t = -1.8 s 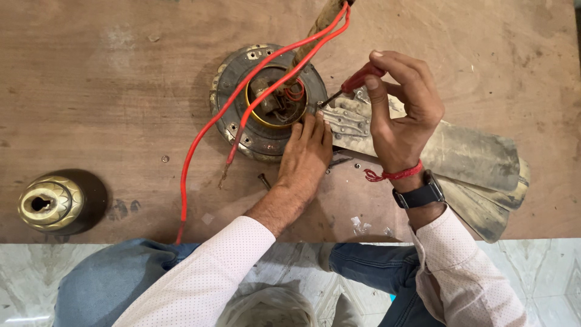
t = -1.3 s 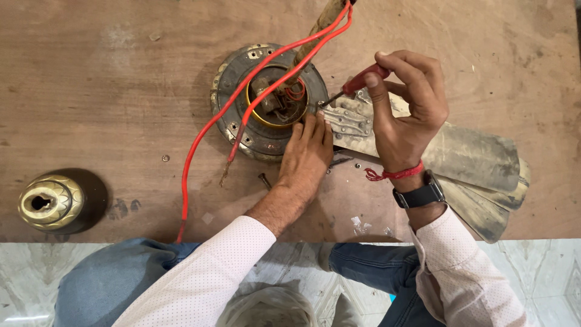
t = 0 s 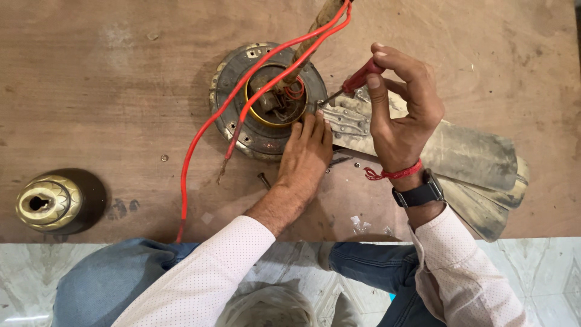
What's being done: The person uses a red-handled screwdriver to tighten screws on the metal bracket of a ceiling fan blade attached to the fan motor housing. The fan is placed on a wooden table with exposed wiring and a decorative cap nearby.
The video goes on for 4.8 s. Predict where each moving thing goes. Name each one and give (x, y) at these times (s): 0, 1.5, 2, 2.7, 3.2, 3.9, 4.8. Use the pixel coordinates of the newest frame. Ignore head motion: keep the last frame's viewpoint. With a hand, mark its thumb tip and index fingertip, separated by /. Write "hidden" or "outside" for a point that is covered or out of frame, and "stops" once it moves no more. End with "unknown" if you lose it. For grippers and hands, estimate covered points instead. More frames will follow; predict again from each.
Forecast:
left hand: (311, 164)/(323, 119) (309, 171)/(322, 122) (311, 161)/(322, 122) (316, 148)/(324, 122) (312, 152)/(325, 120) (314, 154)/(324, 121) (311, 157)/(323, 121)

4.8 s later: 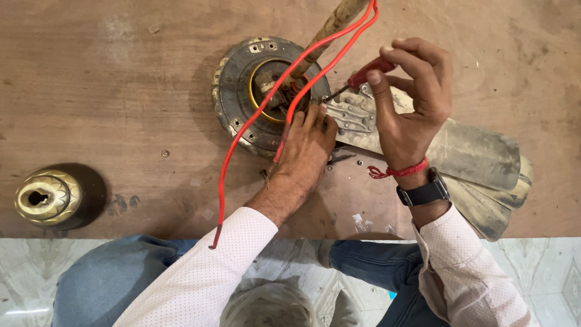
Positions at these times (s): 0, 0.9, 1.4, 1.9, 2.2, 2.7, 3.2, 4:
red-handled screwdriver: (360, 79) (361, 80) (362, 76) (396, 81) (370, 96) (347, 105) (347, 103) (355, 97)
left hand: (313, 155)/(325, 119) (316, 151)/(325, 118) (313, 153)/(325, 117) (317, 150)/(326, 114) (312, 151)/(325, 118) (314, 145)/(324, 106) (314, 145)/(324, 109) (317, 143)/(323, 123)
right hand: (375, 72)/(386, 54) (386, 65)/(388, 45) (377, 71)/(394, 46) (422, 65)/(431, 39) (356, 94)/(353, 78) (332, 101)/(332, 89) (331, 98)/(334, 91) (335, 93)/(341, 87)

